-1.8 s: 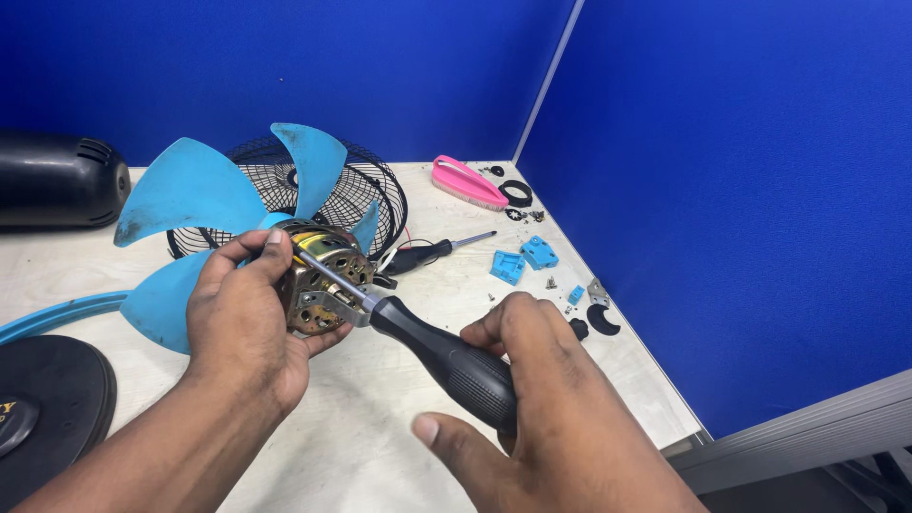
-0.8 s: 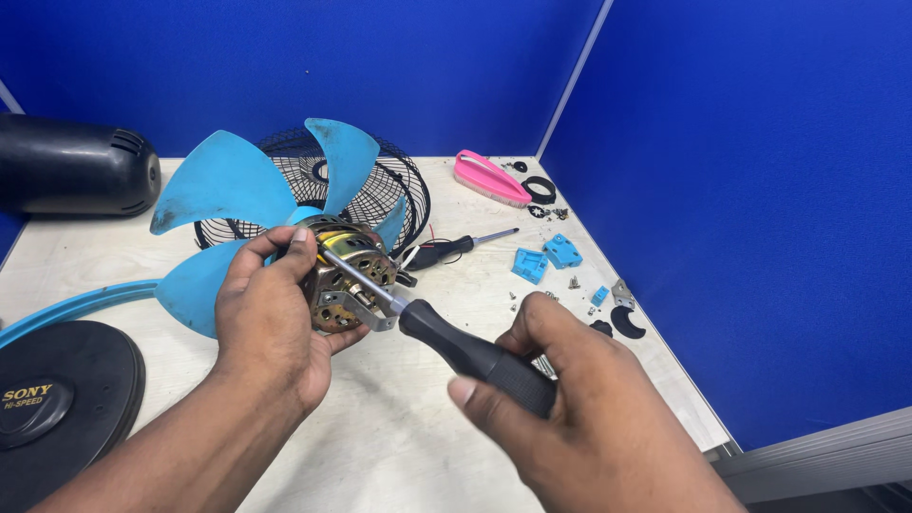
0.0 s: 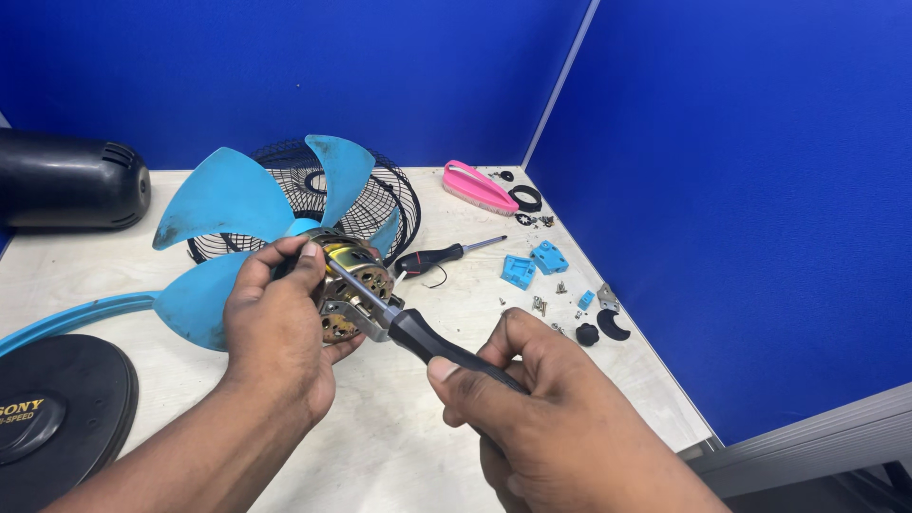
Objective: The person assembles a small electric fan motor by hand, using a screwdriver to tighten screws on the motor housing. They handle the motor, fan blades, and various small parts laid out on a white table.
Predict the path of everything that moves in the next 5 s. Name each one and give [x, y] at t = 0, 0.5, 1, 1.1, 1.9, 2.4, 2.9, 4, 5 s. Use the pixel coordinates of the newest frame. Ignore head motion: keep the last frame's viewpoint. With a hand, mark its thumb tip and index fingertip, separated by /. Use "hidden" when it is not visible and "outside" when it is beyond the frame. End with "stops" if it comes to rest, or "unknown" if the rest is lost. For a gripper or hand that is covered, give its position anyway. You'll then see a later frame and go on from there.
large black-handled screwdriver: [425, 342] [426, 342] [422, 348] [420, 349] [407, 344] [403, 330] [405, 343] [461, 365] [432, 382]
left hand: [308, 241]/[308, 243] [305, 241]/[310, 243] [324, 261]/[313, 242] [327, 262]/[313, 244] [325, 255]/[314, 242] [323, 252]/[314, 240] [319, 263]/[285, 228] [292, 238]/[335, 256] [307, 277]/[272, 264]
right hand: [436, 370]/[474, 394] [445, 385]/[445, 351] [422, 418]/[427, 360] [422, 418]/[426, 363] [413, 396]/[420, 365] [417, 384]/[423, 354] [434, 403]/[442, 347] [512, 384]/[481, 391] [437, 429]/[451, 379]

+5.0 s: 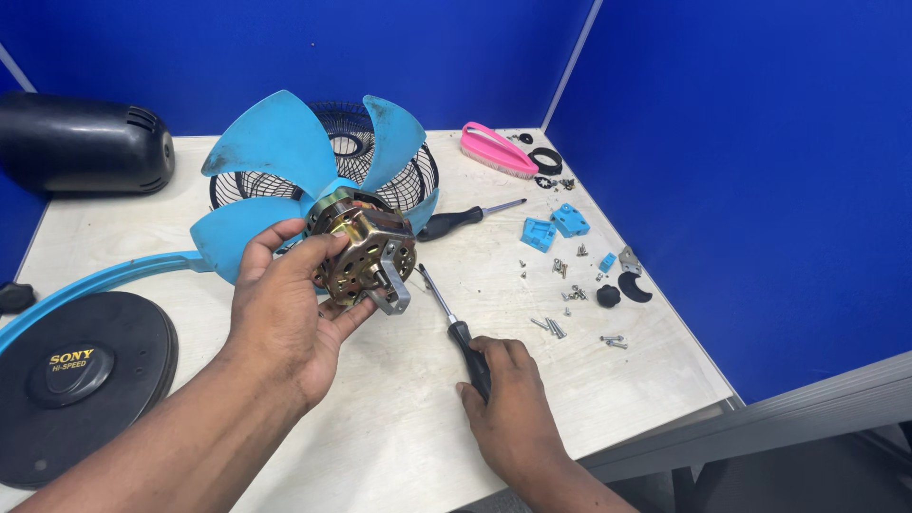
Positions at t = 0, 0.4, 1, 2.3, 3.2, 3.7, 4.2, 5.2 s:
large black-handled screwdriver: [463, 341] [505, 308] stops
long silver bolt: [611, 338] [613, 344] [615, 349] [340, 217] [341, 220] [346, 221] [350, 217] [323, 213]
left hand: [338, 235]/[302, 222] [317, 238]/[302, 229] [332, 241]/[317, 236] [331, 225]/[360, 225] [287, 220]/[334, 239] [282, 224]/[338, 232] [298, 210]/[328, 228] [318, 207]/[353, 230]
right hand: [461, 389]/[475, 342] [557, 339]/[563, 347] [616, 355]/[625, 348] [372, 242]/[373, 235] [372, 241]/[373, 234] [373, 241]/[375, 237] [373, 235]/[378, 233] [357, 240]/[364, 232]

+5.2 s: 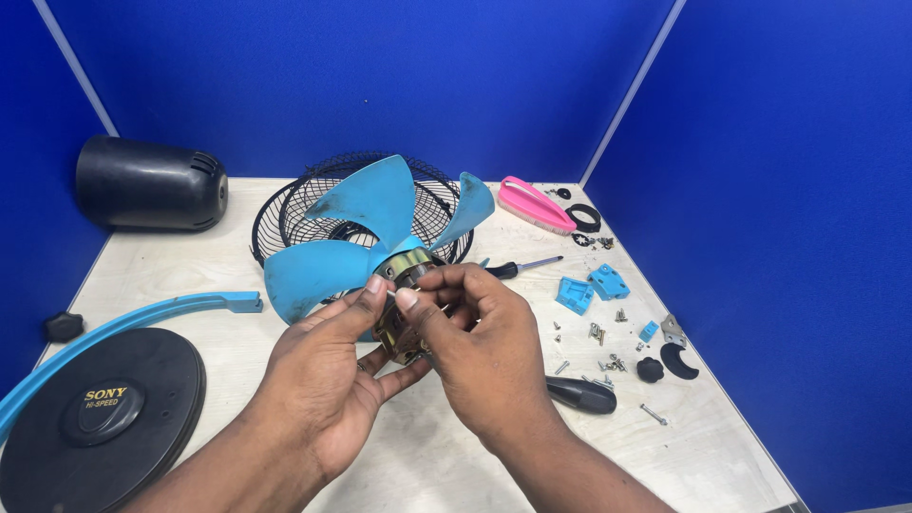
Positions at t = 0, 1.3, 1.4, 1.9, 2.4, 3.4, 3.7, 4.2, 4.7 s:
fan motor with blue blades: [406, 271] [407, 258] [406, 255] [394, 255] [397, 256] [446, 281] [453, 322] [463, 321] [466, 322]
long silver bolt: [392, 294] [387, 293] [388, 293] [382, 286] [420, 259] [462, 307] [460, 359] [473, 365] [473, 359]
left hand: [372, 269]/[402, 292] [365, 255]/[389, 280] [362, 253]/[389, 276] [365, 262]/[383, 282] [357, 270]/[371, 297] [436, 311]/[443, 293] [437, 367]/[456, 336] [454, 363]/[461, 341] [459, 365]/[466, 339]
right hand: [407, 303]/[413, 294] [395, 310]/[396, 289] [395, 303]/[391, 287] [396, 310]/[389, 296] [423, 261]/[430, 253] [468, 321]/[472, 321] [467, 368]/[471, 363] [480, 380]/[481, 376] [481, 379]/[479, 365]

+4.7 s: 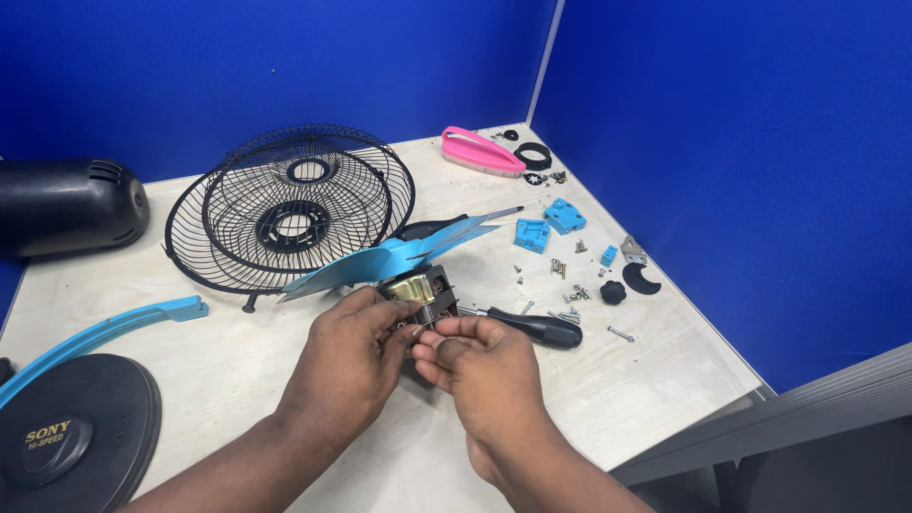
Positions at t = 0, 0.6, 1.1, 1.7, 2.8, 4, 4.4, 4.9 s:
left hand: [413, 331]/[418, 304] [417, 335]/[412, 311] [412, 338]/[414, 308] [410, 338]/[412, 319] [421, 294]/[420, 300] [408, 310]/[411, 296] stops
right hand: [439, 340]/[436, 328] [454, 336]/[447, 328] [465, 342]/[454, 333] [457, 345]/[456, 325] [441, 346]/[439, 336] [443, 347]/[440, 340] stops

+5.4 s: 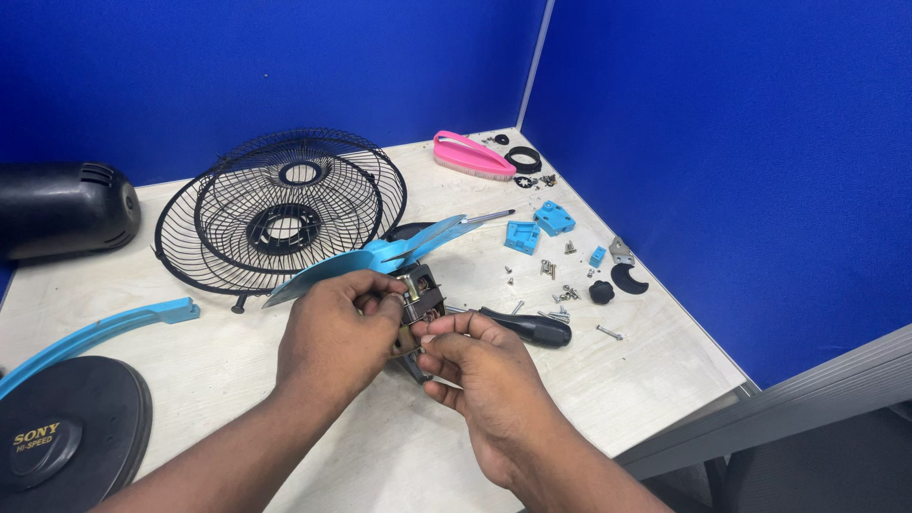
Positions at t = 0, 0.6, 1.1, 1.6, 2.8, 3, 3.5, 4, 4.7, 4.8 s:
left hand: [394, 305]/[399, 304] [401, 292]/[384, 319] [373, 296]/[370, 296] [385, 342]/[411, 301] [357, 356]/[409, 301] [338, 357]/[372, 312] [355, 350]/[403, 286] [359, 351]/[408, 300] [392, 354]/[391, 313] [401, 351]/[395, 313]

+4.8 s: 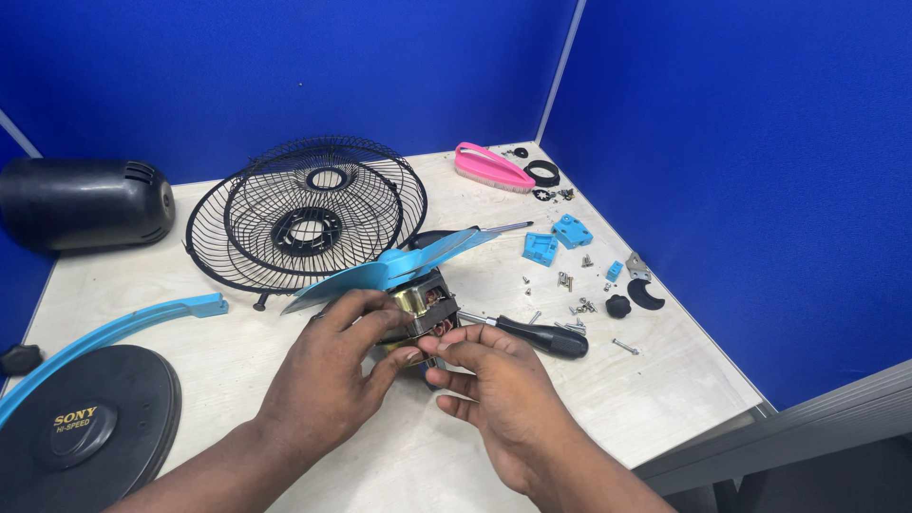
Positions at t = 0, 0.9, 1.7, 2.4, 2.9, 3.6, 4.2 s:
fan motor with blue blades: [412, 291] [405, 294] [412, 286] [379, 260] [375, 250] [365, 251] [367, 268]
large black-handled screwdriver: [517, 329] [532, 337] [537, 418] [479, 377] [486, 357] [478, 348] [494, 370]
left hand: [418, 358]/[413, 319] [416, 347]/[368, 304] [437, 328]/[414, 283] [379, 264]/[370, 255] [367, 245]/[346, 233] [369, 217]/[332, 249] [367, 270]/[326, 279]
right hand: [452, 343]/[451, 346] [554, 365]/[552, 341] [535, 463]/[547, 432] [491, 420]/[488, 391] [487, 387]/[486, 365] [490, 377]/[484, 361] [526, 393]/[509, 372]

